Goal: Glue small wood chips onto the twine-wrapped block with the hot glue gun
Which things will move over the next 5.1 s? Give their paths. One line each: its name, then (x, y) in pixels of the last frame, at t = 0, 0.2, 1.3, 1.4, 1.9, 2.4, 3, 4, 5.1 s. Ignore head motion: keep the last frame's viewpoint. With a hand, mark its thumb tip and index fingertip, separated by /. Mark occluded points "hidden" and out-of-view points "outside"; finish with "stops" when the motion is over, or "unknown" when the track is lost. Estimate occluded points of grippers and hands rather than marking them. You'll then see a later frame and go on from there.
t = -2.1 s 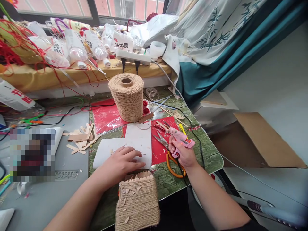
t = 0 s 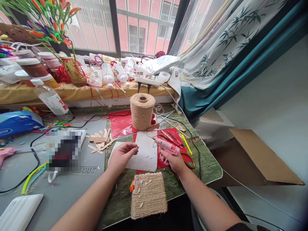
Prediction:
pink hot glue gun: (168, 148) (163, 148) (158, 154) (158, 154) (158, 155) (158, 155) (158, 154) (179, 144) (179, 143)
small wood chip: (138, 148) (137, 147) (141, 148) (141, 148) (141, 148) (140, 149) (141, 148) hidden (152, 182)
left hand: (138, 148)/(137, 146) (136, 146)/(136, 145) (141, 150)/(140, 147) (141, 150)/(140, 148) (141, 150)/(140, 147) (141, 150)/(140, 148) (141, 150)/(140, 148) (147, 193)/(153, 198) (132, 173)/(134, 161)
right hand: (161, 151)/(159, 146) (156, 152)/(153, 143) (154, 160)/(148, 151) (153, 160)/(148, 152) (153, 160)/(147, 152) (152, 160)/(147, 152) (152, 160)/(147, 152) (177, 147)/(175, 151) (175, 147)/(174, 152)

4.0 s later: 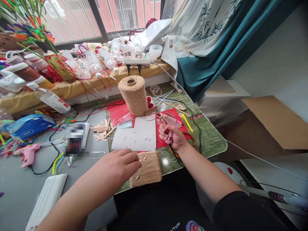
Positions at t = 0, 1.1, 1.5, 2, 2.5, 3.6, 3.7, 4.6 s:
left hand: (134, 167)/(142, 171) (122, 153)/(124, 143) (142, 163)/(142, 150) (142, 165)/(142, 151) (100, 148)/(101, 147) (126, 144)/(129, 142) (126, 142)/(130, 141) (136, 133)/(137, 134)
right hand: (167, 125)/(167, 130) (165, 126)/(166, 131) (165, 126)/(165, 130) (164, 126)/(165, 130) (165, 125)/(165, 129) (159, 125)/(160, 128) (161, 124)/(162, 128) (171, 120)/(169, 126)

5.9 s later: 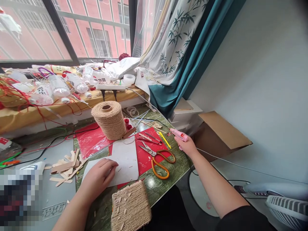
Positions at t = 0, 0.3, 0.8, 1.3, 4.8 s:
left hand: (115, 169)/(118, 167) (116, 168)/(119, 165) (113, 167)/(115, 165) (113, 169)/(118, 166) (89, 123)/(90, 123)
right hand: (174, 138)/(173, 134) (177, 140)/(175, 137) (178, 141)/(178, 135) (146, 138)/(148, 140) unknown

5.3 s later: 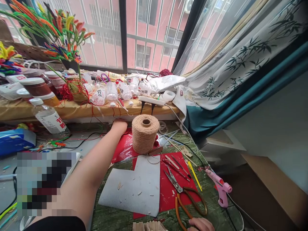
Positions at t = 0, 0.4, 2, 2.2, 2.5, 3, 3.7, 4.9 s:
left hand: (128, 128)/(126, 124) (119, 129)/(124, 127) (142, 170)/(142, 171) (128, 135)/(128, 135) (126, 130)/(127, 130) (129, 126)/(126, 127) (124, 128)/(122, 128) (128, 178)/(127, 172)

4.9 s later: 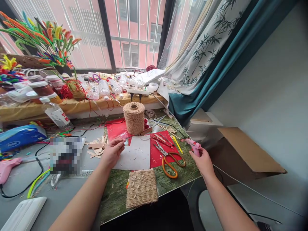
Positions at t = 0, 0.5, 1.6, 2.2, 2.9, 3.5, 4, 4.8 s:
pink hot glue gun: (195, 146) (194, 143) (153, 153) (151, 153) (151, 155) (151, 154) (151, 154) (160, 151)
small wood chip: (125, 141) (130, 145) (135, 150) (135, 150) (136, 151) (136, 150) (136, 151) (130, 148)
left hand: (124, 142)/(122, 141) (129, 146)/(129, 144) (134, 150)/(134, 149) (134, 151)/(134, 149) (134, 151)/(135, 150) (134, 150)/(135, 149) (134, 151)/(135, 150) (128, 146)/(129, 147)
right hand: (191, 151)/(196, 146) (189, 145)/(188, 145) (147, 157)/(144, 154) (145, 158)/(141, 154) (144, 158)/(141, 155) (145, 158)/(140, 154) (145, 158)/(140, 152) (159, 158)/(156, 161)

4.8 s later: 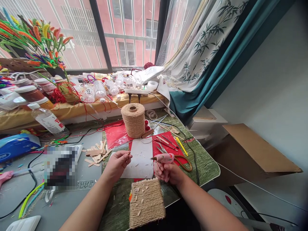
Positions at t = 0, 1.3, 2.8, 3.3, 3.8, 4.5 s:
pink hot glue gun: (164, 158) (172, 152) (172, 149) (168, 148) (168, 149) (166, 151)
left hand: (129, 154)/(129, 154) (156, 187)/(155, 193) (138, 155)/(139, 154) (138, 158)/(138, 159) (136, 155)/(138, 154) (139, 152)/(139, 152)
right hand: (164, 167)/(161, 170) (169, 157)/(167, 162) (170, 154)/(169, 158) (167, 154)/(166, 157) (166, 155)/(167, 158) (163, 157)/(162, 160)

